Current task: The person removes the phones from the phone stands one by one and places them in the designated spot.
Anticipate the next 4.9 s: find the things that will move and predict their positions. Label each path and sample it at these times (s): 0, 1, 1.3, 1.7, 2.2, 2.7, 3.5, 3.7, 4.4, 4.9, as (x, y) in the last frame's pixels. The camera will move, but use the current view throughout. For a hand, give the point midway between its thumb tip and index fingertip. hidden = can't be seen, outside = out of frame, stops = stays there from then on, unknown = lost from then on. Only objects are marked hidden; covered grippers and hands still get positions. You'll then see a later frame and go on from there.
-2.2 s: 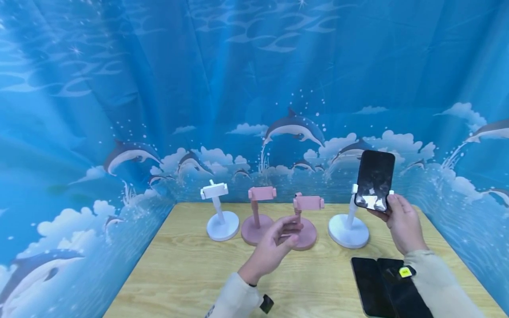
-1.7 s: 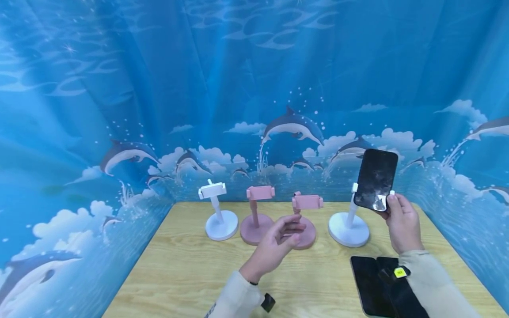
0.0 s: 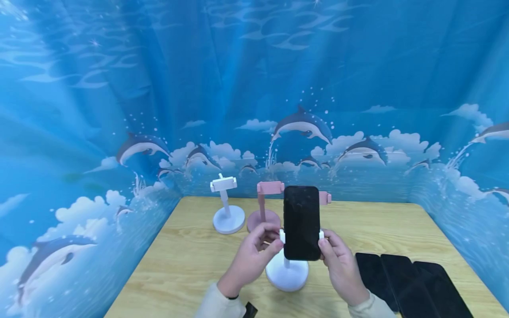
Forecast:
right hand: (316, 237) (327, 215) (309, 204) (288, 199) stops

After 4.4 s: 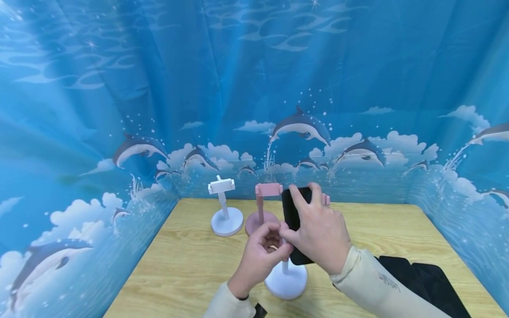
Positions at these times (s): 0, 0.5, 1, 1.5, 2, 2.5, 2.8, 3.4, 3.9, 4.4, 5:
black smartphone: (300, 225) (300, 225) (299, 226) (299, 227) (298, 226) (298, 225) (303, 221) (343, 249) (340, 268) (338, 277) (339, 280)
right hand: (286, 205) (284, 204) (284, 205) (283, 206) (283, 205) (282, 206) (291, 203) (337, 229) (331, 248) (326, 257) (328, 263)

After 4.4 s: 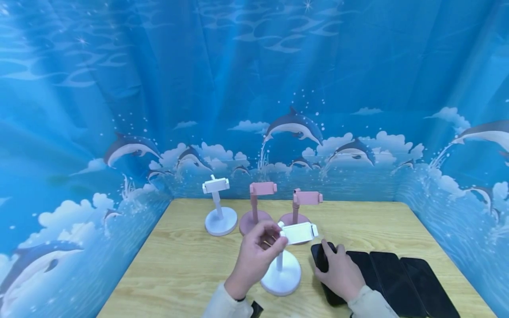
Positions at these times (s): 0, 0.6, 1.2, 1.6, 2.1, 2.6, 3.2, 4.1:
white phone stand: (280, 256) (280, 256) (281, 255) (282, 256) (284, 257) (324, 248) (355, 214) hidden
left hand: (285, 235) (285, 235) (284, 234) (284, 232) (288, 236) (322, 216) (354, 187) unknown
right hand: (319, 254) (321, 260) (325, 255) (329, 231) (350, 236) (399, 230) (416, 229) unknown

